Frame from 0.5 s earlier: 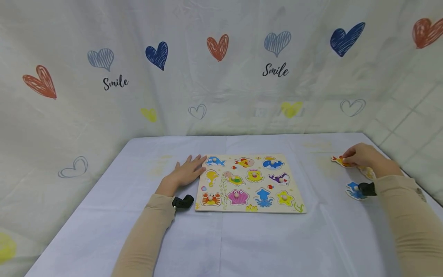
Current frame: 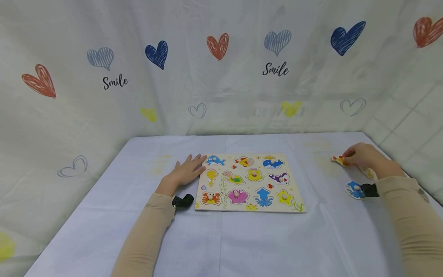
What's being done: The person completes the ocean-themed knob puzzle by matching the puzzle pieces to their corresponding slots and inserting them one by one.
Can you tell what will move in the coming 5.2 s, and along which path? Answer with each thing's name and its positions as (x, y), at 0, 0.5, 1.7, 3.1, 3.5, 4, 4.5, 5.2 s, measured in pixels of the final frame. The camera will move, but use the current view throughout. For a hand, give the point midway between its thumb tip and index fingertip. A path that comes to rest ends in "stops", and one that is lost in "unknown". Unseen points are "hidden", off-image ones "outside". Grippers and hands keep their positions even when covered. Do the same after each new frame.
orange and yellow fish puzzle piece: hidden (338, 153) (290, 149) (247, 160) (244, 161) stops

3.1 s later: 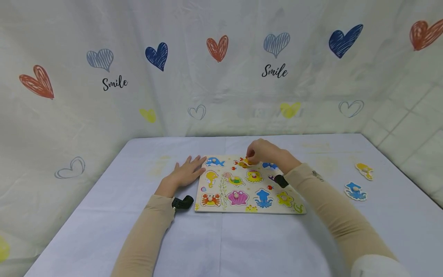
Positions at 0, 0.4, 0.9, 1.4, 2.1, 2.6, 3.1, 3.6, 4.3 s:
right hand: (254, 161) (251, 161) (248, 162) (248, 162) (248, 163) (249, 162) (265, 157) (291, 161) (334, 173)

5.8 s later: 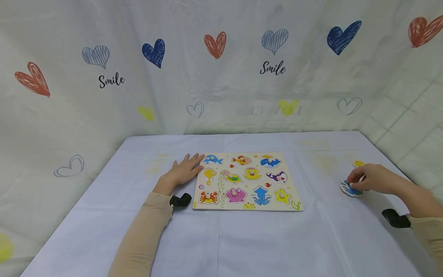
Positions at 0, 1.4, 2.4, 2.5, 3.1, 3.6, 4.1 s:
blue squid puzzle piece: (351, 188) (306, 175) (265, 192) (264, 193) (261, 196) stops
right hand: (358, 187) (310, 176) (271, 191) (269, 192) (265, 196) stops

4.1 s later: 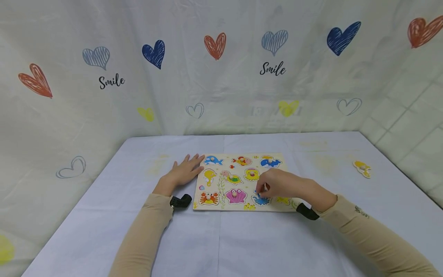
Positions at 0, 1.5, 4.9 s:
right hand: (265, 198) (295, 166) unknown

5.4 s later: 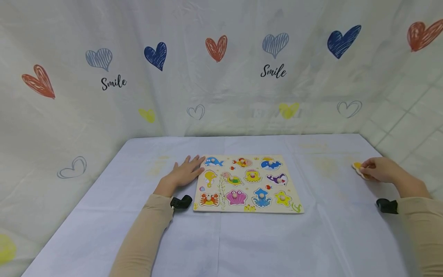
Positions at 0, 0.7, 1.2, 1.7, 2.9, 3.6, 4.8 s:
yellow seahorse puzzle piece: hidden (332, 157) (297, 154) (269, 155) (221, 171) (210, 177) (210, 179)

